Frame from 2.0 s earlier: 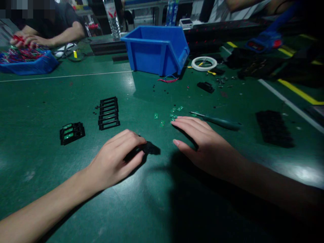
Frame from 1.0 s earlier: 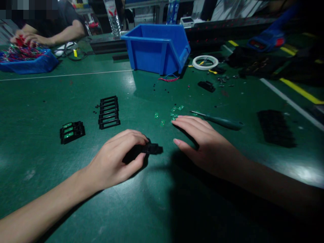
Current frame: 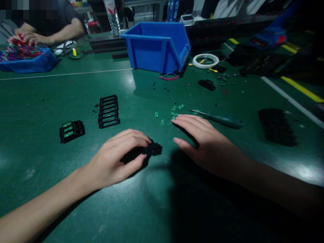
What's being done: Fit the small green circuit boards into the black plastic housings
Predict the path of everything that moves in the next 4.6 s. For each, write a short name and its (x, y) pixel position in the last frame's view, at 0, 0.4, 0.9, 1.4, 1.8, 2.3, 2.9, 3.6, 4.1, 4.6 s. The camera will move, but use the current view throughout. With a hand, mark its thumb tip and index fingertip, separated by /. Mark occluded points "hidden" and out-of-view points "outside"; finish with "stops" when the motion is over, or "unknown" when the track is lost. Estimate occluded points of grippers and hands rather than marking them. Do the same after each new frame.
black plastic housing: (152, 148) (153, 148) (155, 149) (155, 148) (155, 145) (158, 152) (159, 155) (162, 156) (165, 145) (165, 145)
small green circuit board: (173, 118) (173, 118) (173, 118) (173, 118) (175, 127) hidden hidden hidden hidden hidden
left hand: (145, 157)/(152, 149) (144, 155)/(150, 147) (144, 156)/(150, 148) (143, 154)/(150, 147) (143, 153)/(148, 145) (146, 160)/(153, 151) (147, 164)/(155, 156) (149, 167)/(155, 155) (170, 228)/(158, 223) outside

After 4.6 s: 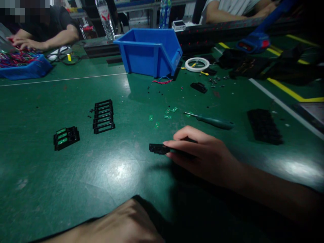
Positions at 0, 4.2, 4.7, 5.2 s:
black plastic housing: (159, 148) (158, 150) (160, 145) (162, 141)
right hand: (172, 155)/(166, 149) (171, 157)/(165, 152) (172, 153)/(166, 149) (172, 145)/(169, 146)

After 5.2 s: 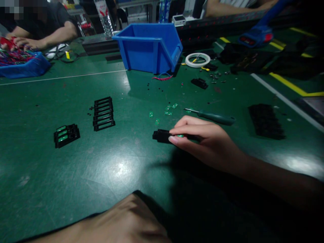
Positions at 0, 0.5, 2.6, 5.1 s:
black plastic housing: (163, 136) (162, 138) (162, 142) (156, 166)
right hand: (173, 141)/(170, 141) (172, 142)/(168, 141) (172, 144)/(167, 144) (169, 165)/(176, 168)

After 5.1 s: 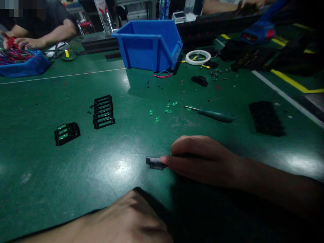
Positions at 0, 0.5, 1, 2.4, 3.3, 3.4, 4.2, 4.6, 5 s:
black plastic housing: (156, 163) (156, 162) (156, 162) (155, 143) (158, 142) (158, 142) (157, 144) (152, 141) (151, 140)
small green circuit board: hidden hidden hidden hidden (175, 134) (174, 135) (167, 135) stops
right hand: (169, 162)/(176, 165) (168, 162)/(174, 163) (168, 163)/(175, 164) (171, 149)/(165, 147) (175, 139)/(164, 131) (174, 139)/(163, 131) (172, 138)/(162, 134) (175, 140)/(163, 135) (175, 140)/(164, 136)

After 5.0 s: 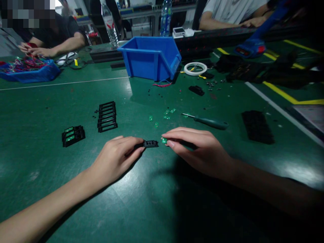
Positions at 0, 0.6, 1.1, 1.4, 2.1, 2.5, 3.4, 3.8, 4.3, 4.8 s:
small green circuit board: (165, 141) (164, 140) (165, 140) (166, 140) (167, 139) (167, 142) (161, 163) (159, 172) (156, 175) (155, 170)
left hand: (143, 151)/(145, 144) (143, 151)/(146, 144) (143, 151)/(146, 141) (143, 152)/(146, 142) (143, 152)/(146, 142) (143, 152)/(146, 142) (145, 173)/(152, 160) (153, 187)/(158, 171) (152, 179)/(157, 175) (150, 177)/(156, 170)
right hand: (172, 144)/(162, 140) (172, 143)/(163, 140) (172, 142)/(165, 139) (171, 143)/(166, 139) (170, 142)/(163, 137) (169, 143)/(166, 142) (170, 173)/(167, 169) (174, 182)/(165, 180) (170, 183)/(165, 183) (168, 179)/(163, 176)

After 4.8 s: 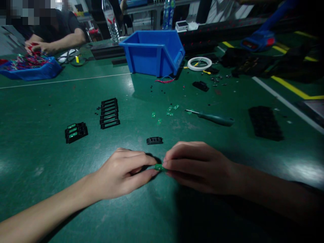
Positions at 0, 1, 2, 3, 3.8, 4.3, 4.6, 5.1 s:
right hand: (172, 176)/(168, 172) (171, 172)/(167, 165) (169, 169)/(165, 164) stops

